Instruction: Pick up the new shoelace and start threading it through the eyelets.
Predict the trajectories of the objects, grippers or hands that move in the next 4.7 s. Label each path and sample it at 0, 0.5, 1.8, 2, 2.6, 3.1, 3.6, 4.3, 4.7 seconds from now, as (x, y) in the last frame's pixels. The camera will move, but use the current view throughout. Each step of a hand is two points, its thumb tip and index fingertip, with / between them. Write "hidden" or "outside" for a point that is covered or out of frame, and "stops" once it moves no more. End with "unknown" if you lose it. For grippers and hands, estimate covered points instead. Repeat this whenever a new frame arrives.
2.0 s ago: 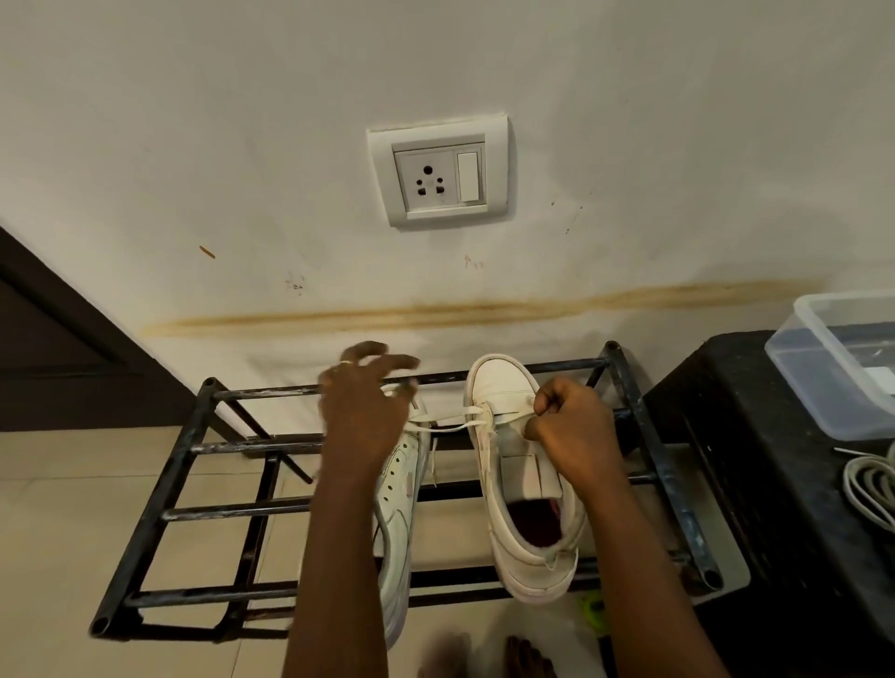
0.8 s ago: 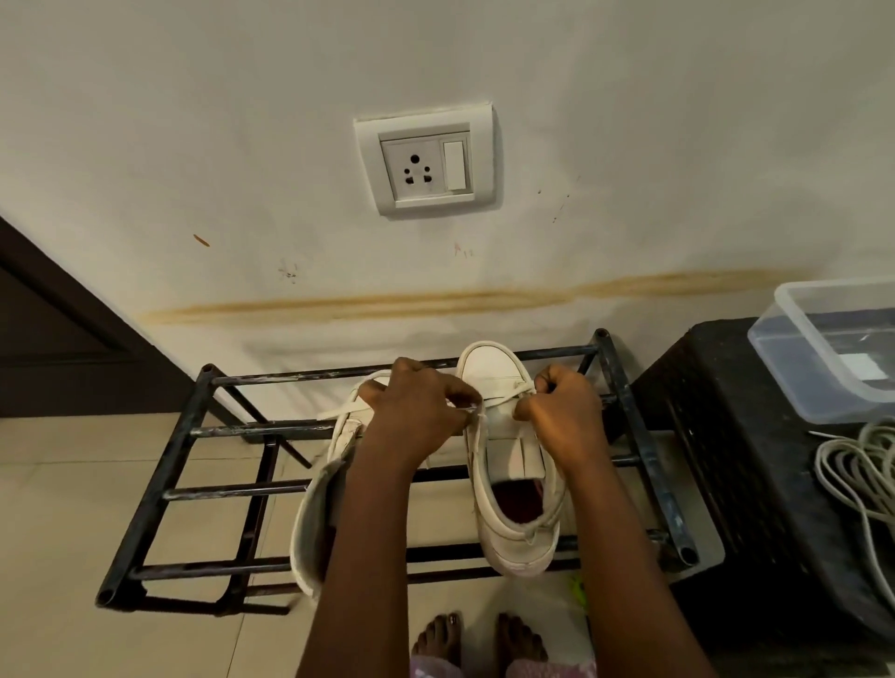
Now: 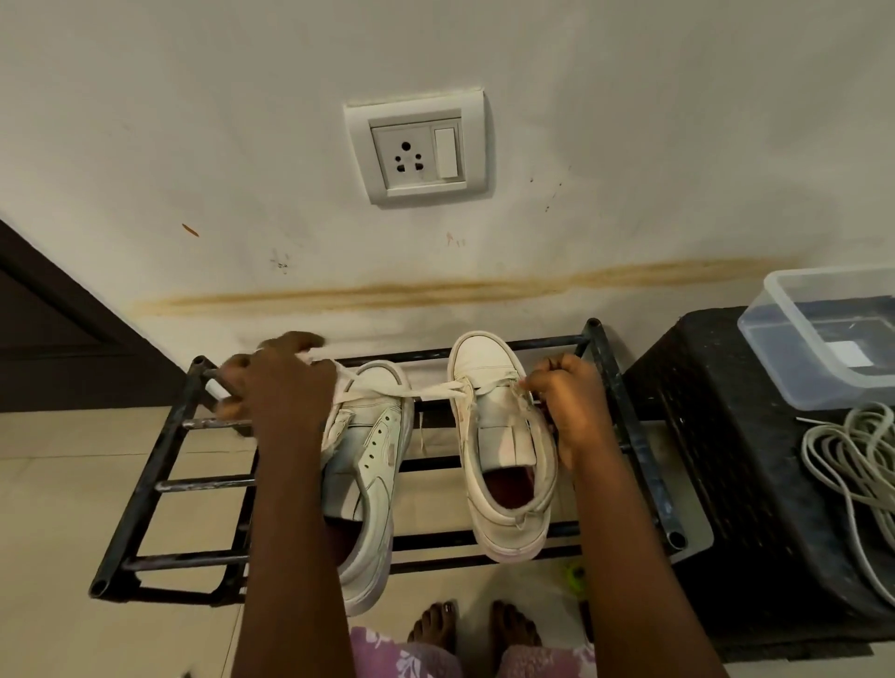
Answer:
white shoelace: (413, 393) (480, 393) (481, 387) (481, 392) (482, 390) (452, 400) stops
left hand: (319, 356)/(325, 336) (467, 388)/(470, 378) (460, 381)/(468, 378) (459, 392)/(462, 384) (452, 383)/(457, 395) (436, 412)/(432, 410) (415, 356)/(432, 367) (426, 368)/(436, 397) (437, 368)/(435, 374)
right hand: (520, 385)/(528, 378) (512, 381)/(496, 376) (503, 368)/(501, 356) (509, 376)/(499, 368) (527, 388)/(524, 387) (504, 390)/(509, 380) (503, 393)/(497, 372) (509, 381)/(489, 372) (511, 381)/(492, 368)

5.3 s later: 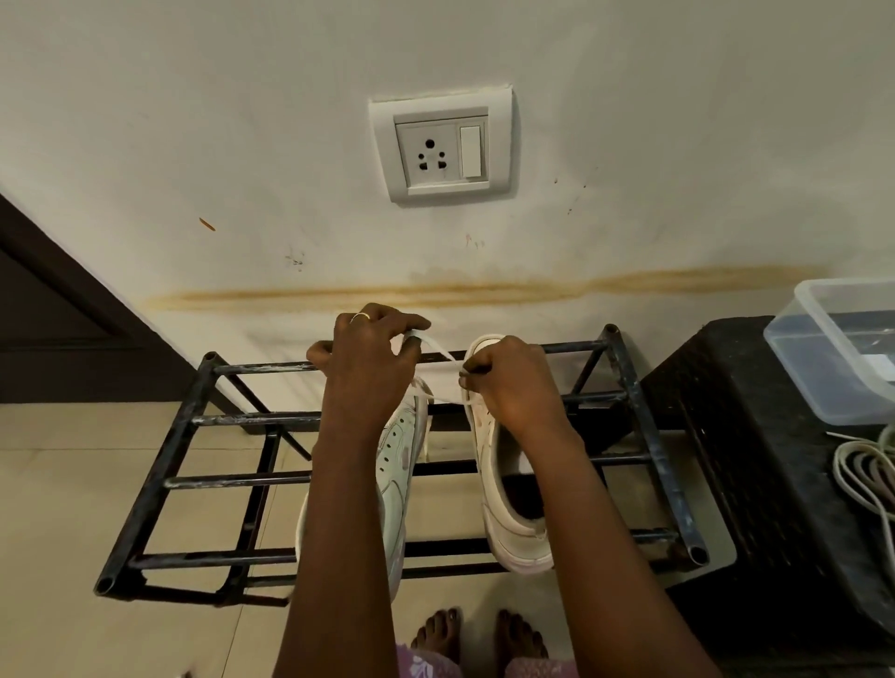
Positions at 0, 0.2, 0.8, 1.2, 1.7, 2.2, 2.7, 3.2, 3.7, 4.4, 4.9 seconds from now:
white shoelace: (442, 350) (444, 348) (497, 302) (523, 320) (543, 339) (500, 313) (485, 299) (467, 314) (498, 308) (402, 377) (423, 373)
left hand: (412, 332)/(429, 314) (419, 347)/(413, 332) (503, 341)/(512, 338) (457, 338)/(473, 353) (467, 336)/(477, 325) (496, 315)/(517, 312) (419, 312)/(435, 320) (292, 349)/(302, 348) (506, 306)/(509, 317) (335, 325)/(351, 338) (419, 333)/(431, 347)
right hand: (461, 372)/(460, 364) (468, 353)/(468, 341) (506, 283)/(499, 275) (585, 286)/(585, 287) (583, 306)/(580, 309) (507, 287)/(505, 287) (554, 271)/(559, 272) (602, 277)/(606, 269) (505, 287)/(513, 279) (568, 295)/(571, 290) (429, 349)/(418, 334)

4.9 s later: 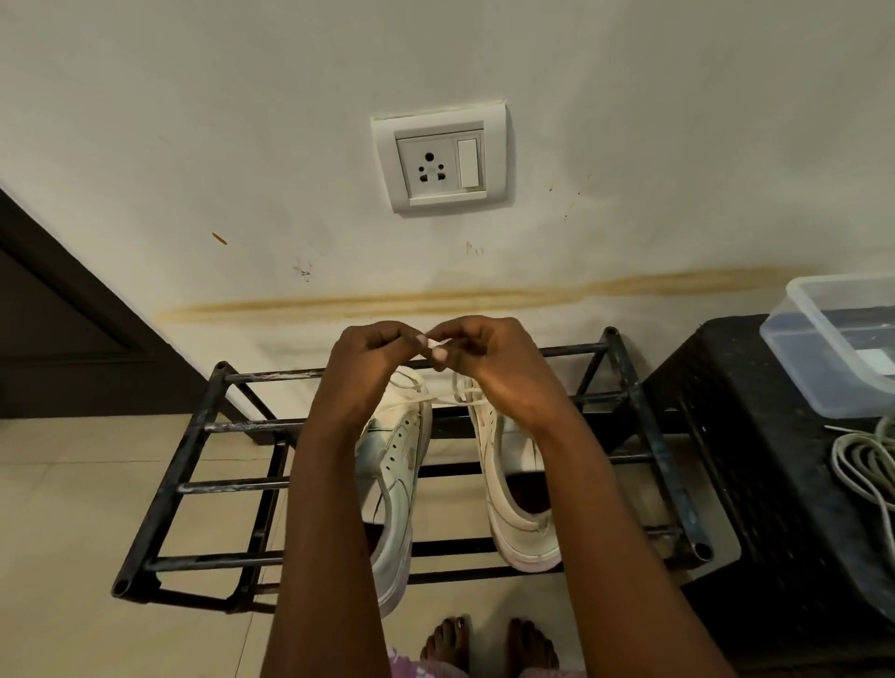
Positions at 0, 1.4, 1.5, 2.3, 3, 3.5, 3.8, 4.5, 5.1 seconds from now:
white shoelace: (427, 375) (502, 347) (505, 346) (420, 394) (418, 401) (522, 389) (548, 385) (503, 387) (567, 388)
left hand: (422, 337)/(434, 349) (503, 336)/(509, 340) (502, 341)/(506, 346) (520, 376)/(520, 375) (533, 382)/(530, 386) (512, 372)/(509, 379) (468, 353)/(476, 355) (450, 344)/(466, 346) (461, 345)/(480, 352)
right hand: (431, 351)/(421, 338) (513, 334)/(510, 326) (525, 338)/(524, 331) (553, 391)/(546, 397) (547, 385)/(537, 394) (560, 395)/(543, 398) (626, 364)/(608, 356) (546, 378)/(538, 372) (725, 356)/(723, 368)

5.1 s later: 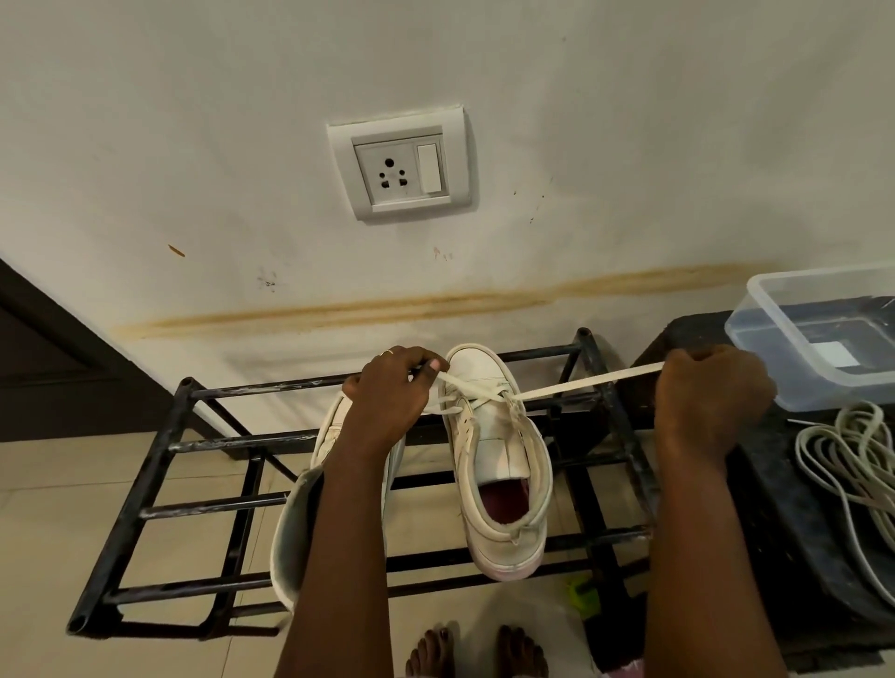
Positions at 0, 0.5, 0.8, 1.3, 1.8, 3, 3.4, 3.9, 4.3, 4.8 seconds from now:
white shoelace: (538, 391) (485, 392) (526, 396) (487, 396) (525, 404) (510, 395) (485, 400) (490, 392) (485, 392) (444, 393)
left hand: (431, 353)/(451, 358) (444, 353)/(454, 358) (448, 358)/(455, 361) (450, 358)/(458, 362) (461, 371)/(482, 375) (452, 374)/(470, 376) (431, 390)/(455, 373) (457, 382)/(472, 379) (456, 407)/(456, 397) (413, 382)/(420, 372)
right hand: (690, 354)/(689, 366) (515, 393)/(510, 387) (614, 369)/(607, 372) (511, 391)/(505, 388) (577, 399)/(578, 402) (539, 375)/(532, 396) (517, 379)/(516, 379) (523, 379)/(522, 391) (528, 379)/(527, 387) (514, 366)/(505, 365)

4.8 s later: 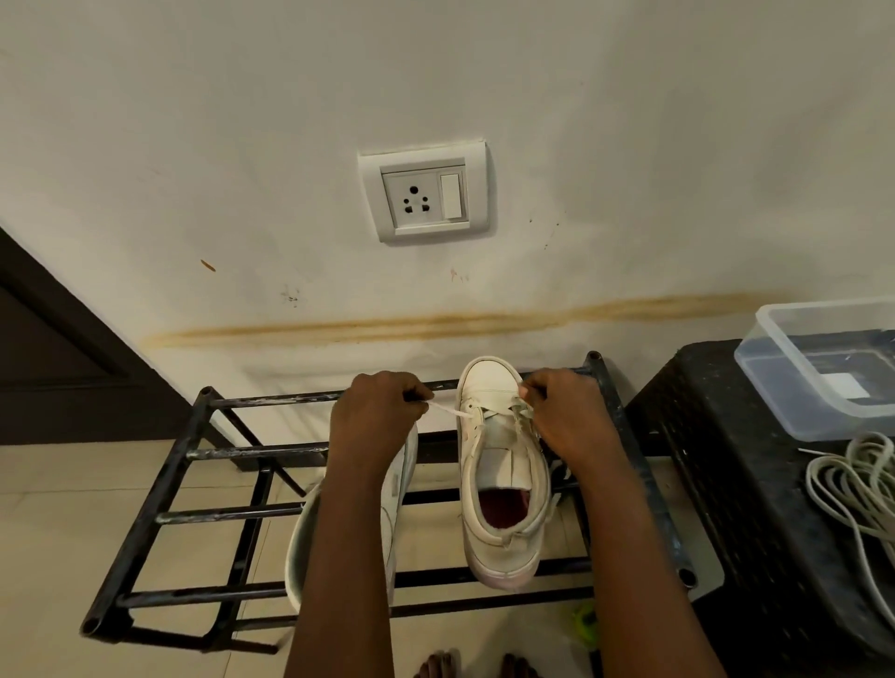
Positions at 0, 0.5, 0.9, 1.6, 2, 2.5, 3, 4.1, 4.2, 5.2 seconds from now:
white shoelace: (454, 411) (436, 386) (444, 392) (479, 371) (498, 343) (487, 333) (486, 344) (513, 360) (510, 365) (499, 388)
left hand: (424, 399)/(431, 389) (412, 372)/(425, 350) (439, 407)/(445, 425) (474, 386)/(483, 384) (468, 406)/(483, 404) (452, 357)/(464, 367) (436, 353)/(446, 338) (353, 377)/(366, 362) (416, 350)/(418, 324) (422, 373)/(437, 358)
right hand: (524, 386)/(516, 385) (457, 408)/(454, 399) (461, 401)/(460, 395) (476, 353)/(472, 350) (511, 303)/(517, 296) (513, 301)/(511, 296) (497, 313)/(511, 301) (567, 326)/(580, 319) (540, 331)/(555, 321) (550, 377)/(552, 363)

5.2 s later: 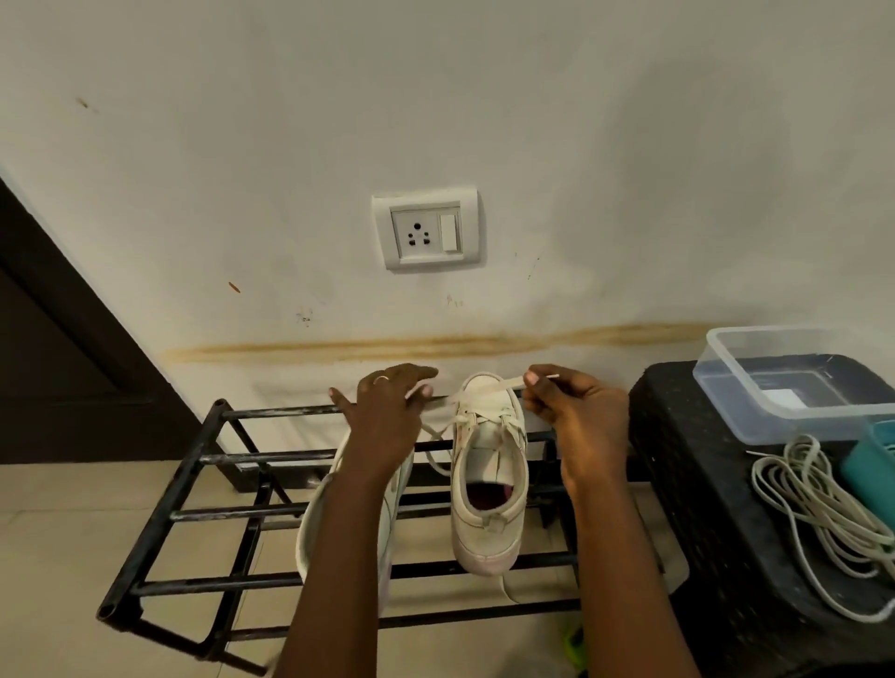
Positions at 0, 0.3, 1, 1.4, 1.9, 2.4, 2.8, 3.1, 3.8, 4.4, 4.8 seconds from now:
white shoelace: (487, 390) (499, 411) (494, 417) (514, 419) (513, 420) (507, 422) (523, 416) (577, 407) (482, 422) (546, 425) (513, 424)
left hand: (420, 378)/(434, 366) (506, 379)/(520, 359) (482, 404)/(486, 407) (497, 411)/(502, 410) (502, 417)/(506, 418) (509, 416)/(506, 420) (509, 422)/(510, 420) (472, 409)/(482, 405) (447, 430)/(459, 412) (426, 397)/(427, 390) (452, 393)/(462, 394)
right hand: (528, 379)/(530, 367) (500, 384)/(505, 376) (501, 423)/(506, 422) (534, 435)/(524, 447) (523, 427)/(507, 430) (511, 427)/(507, 424) (581, 397)/(568, 394) (743, 372)/(735, 360) (517, 420)/(500, 412) (684, 420)/(687, 424) (544, 413)/(537, 404)

